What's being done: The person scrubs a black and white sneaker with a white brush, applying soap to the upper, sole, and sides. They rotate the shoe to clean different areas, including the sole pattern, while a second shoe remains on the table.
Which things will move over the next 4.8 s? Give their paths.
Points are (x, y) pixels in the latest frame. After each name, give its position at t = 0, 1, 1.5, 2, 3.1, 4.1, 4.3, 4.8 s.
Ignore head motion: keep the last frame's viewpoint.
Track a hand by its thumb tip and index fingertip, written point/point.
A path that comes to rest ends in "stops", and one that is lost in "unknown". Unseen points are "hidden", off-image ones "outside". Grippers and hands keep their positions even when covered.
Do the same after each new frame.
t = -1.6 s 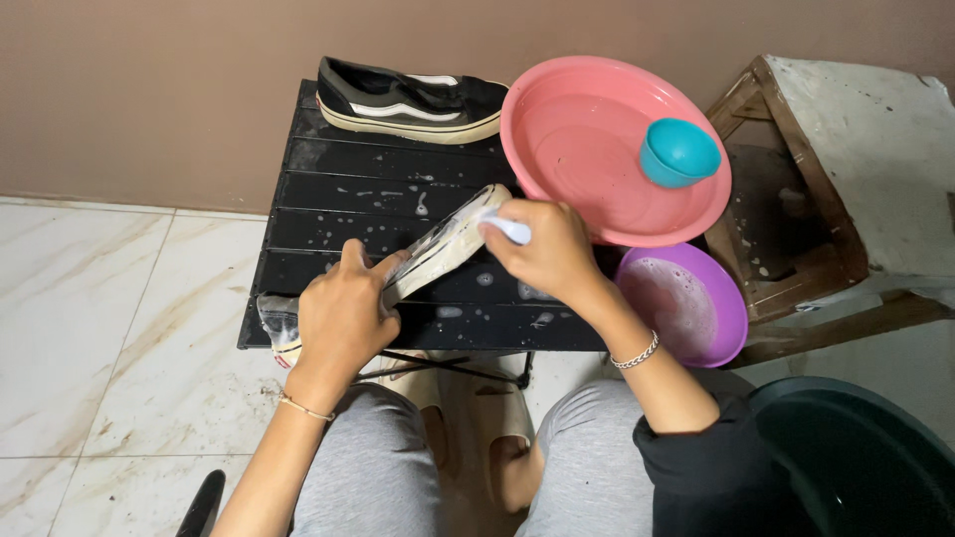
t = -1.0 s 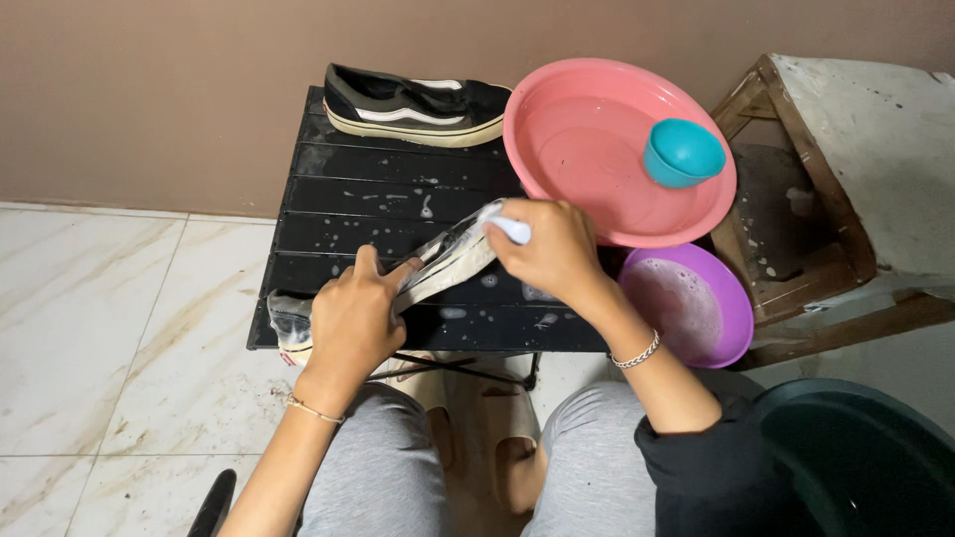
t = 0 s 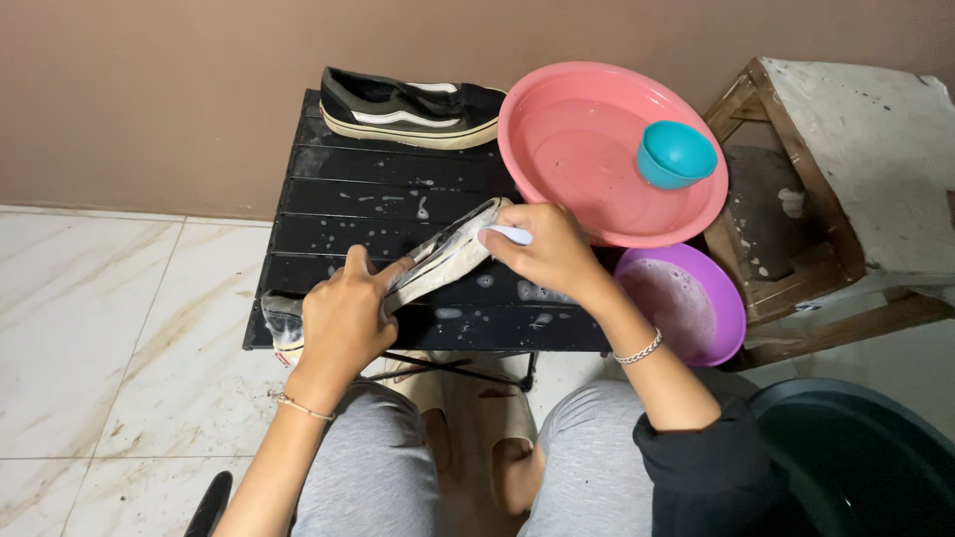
black and white sneaker: (397, 286) (402, 293) (400, 291) (400, 290) (420, 256) (452, 246) (440, 244) (445, 243)
white scrub brush: (507, 236) (486, 270) (526, 252) (531, 249) (659, 279) (443, 299) (447, 282) (437, 308)
left hand: (378, 321)/(408, 267) (381, 321)/(424, 283) (369, 314)/(419, 283) (368, 318)/(411, 281) (415, 274)/(423, 237) (423, 259)/(421, 271) (405, 250)/(411, 264) (406, 250)/(413, 260)
right hand: (486, 232)/(500, 242) (468, 277)/(483, 281) (513, 253)/(524, 261) (516, 247)/(529, 256) (634, 253)/(655, 263) (428, 316)/(425, 302) (431, 297)/(438, 287) (433, 320)/(428, 318)

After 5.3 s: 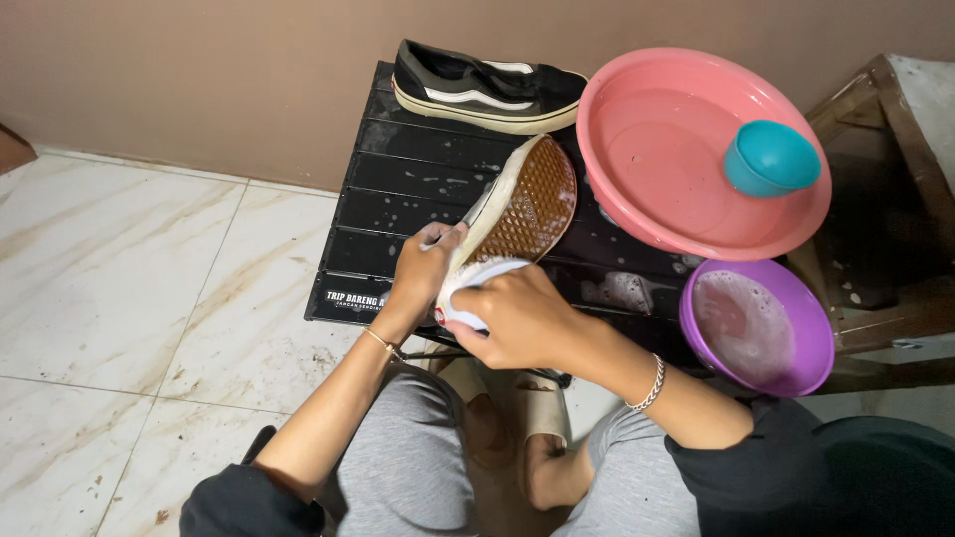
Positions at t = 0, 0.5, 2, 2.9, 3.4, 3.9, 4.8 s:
white scrub brush: (472, 291) (478, 305) (486, 314) (487, 293) (474, 297) (485, 267) (483, 282)
right hand: (454, 324)/(457, 312) (470, 315)/(474, 309) (482, 330)/(491, 326) (480, 303)/(484, 303) (458, 305)/(465, 307) (468, 289)/(468, 295) (473, 303)/(479, 302)

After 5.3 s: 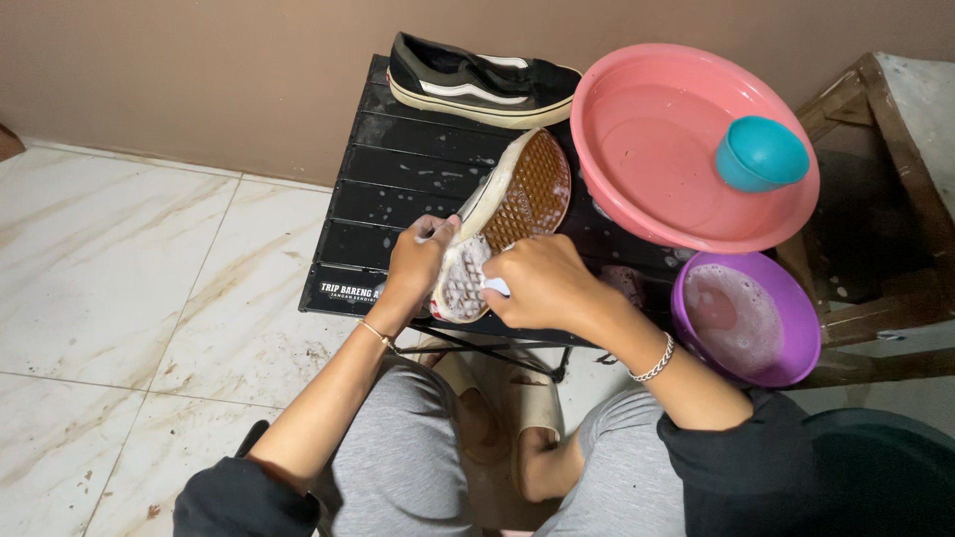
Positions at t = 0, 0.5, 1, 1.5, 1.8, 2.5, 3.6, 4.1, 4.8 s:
white scrub brush: (497, 285) (503, 284) (505, 289) (493, 247) (500, 244) (491, 252) (511, 236) (506, 266) (526, 264)
right hand: (491, 293)/(487, 287) (497, 295)/(501, 289) (496, 302)/(498, 299) (483, 257)/(489, 246) (487, 255)/(495, 246) (473, 268)/(483, 256) (499, 250)/(503, 240) (498, 284)/(482, 265) (511, 277)/(500, 257)

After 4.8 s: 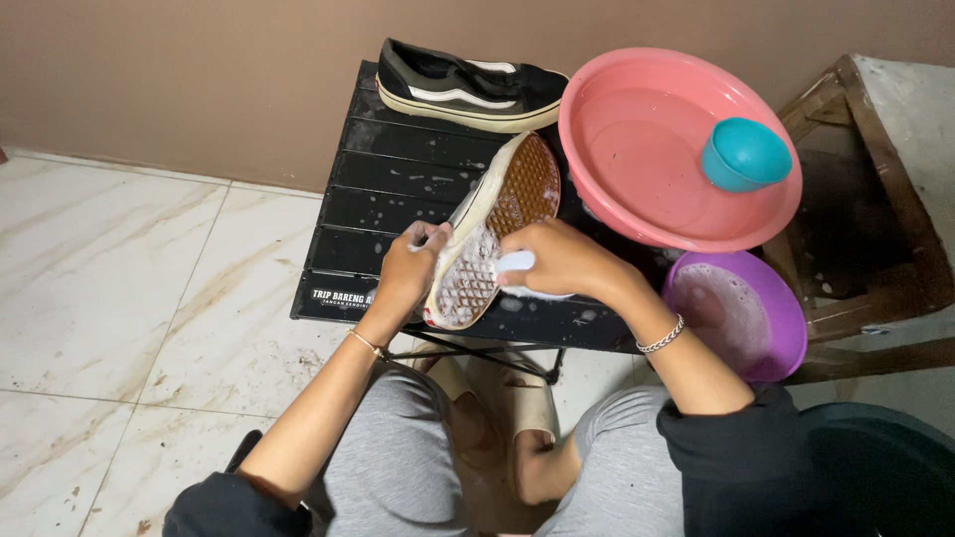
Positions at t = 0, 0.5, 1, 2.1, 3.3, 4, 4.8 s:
black and white sneaker: (488, 230) (484, 227) (486, 228) (485, 229) (489, 231) (478, 226) (471, 272)
white scrub brush: (518, 267) (497, 247) (496, 264) (496, 235) (518, 255) (500, 232) (500, 263)
left hand: (448, 229)/(450, 238) (443, 225)/(447, 236) (446, 226)/(449, 235) (447, 228)/(450, 237) (447, 229)/(448, 236) (487, 283)/(460, 220) (448, 333)/(458, 251)
right hand: (503, 280)/(492, 260) (485, 263)/(483, 254) (492, 281)/(470, 261) (482, 247)/(481, 239) (509, 271)/(507, 254) (492, 246)/(487, 228) (496, 275)/(487, 259)

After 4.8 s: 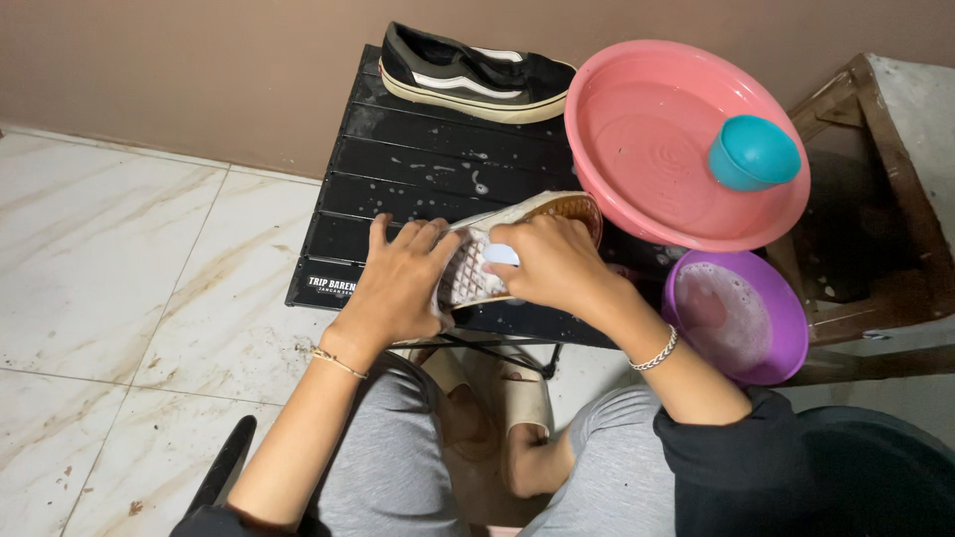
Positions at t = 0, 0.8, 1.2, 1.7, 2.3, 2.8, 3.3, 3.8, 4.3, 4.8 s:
white scrub brush: (501, 255) (498, 269) (503, 279) (510, 244) (516, 263) (510, 234) (516, 280) (521, 233) (526, 279) (520, 278)
right hand: (497, 268)/(488, 251) (494, 281)/(481, 271) (501, 294)/(491, 280) (503, 255)/(495, 238) (509, 283)/(497, 262) (500, 247)/(505, 233) (511, 301)/(499, 285) (516, 247)/(508, 224) (521, 300)/(508, 280) (516, 300)/(501, 279)

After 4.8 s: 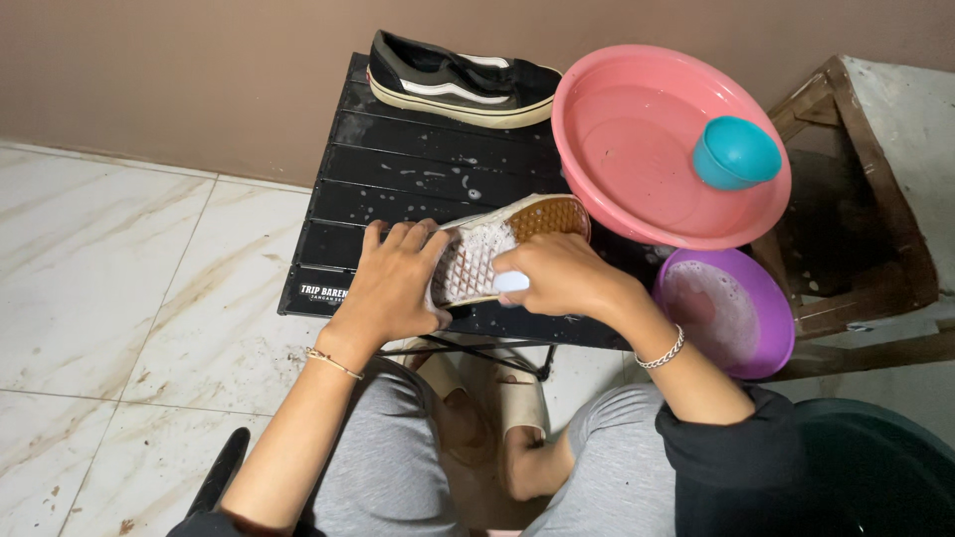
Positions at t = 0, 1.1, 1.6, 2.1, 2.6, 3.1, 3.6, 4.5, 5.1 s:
white scrub brush: (512, 280) (531, 257) (509, 253) (522, 212) (525, 242) (523, 240) (538, 256) stops
right hand: (508, 302)/(493, 282) (536, 277)/(520, 251) (505, 265)/(494, 250) (515, 222)/(522, 214) (515, 257)/(507, 237) (519, 256)/(510, 236) (529, 275)/(521, 253) (531, 284)/(522, 262) (537, 280)/(527, 261)

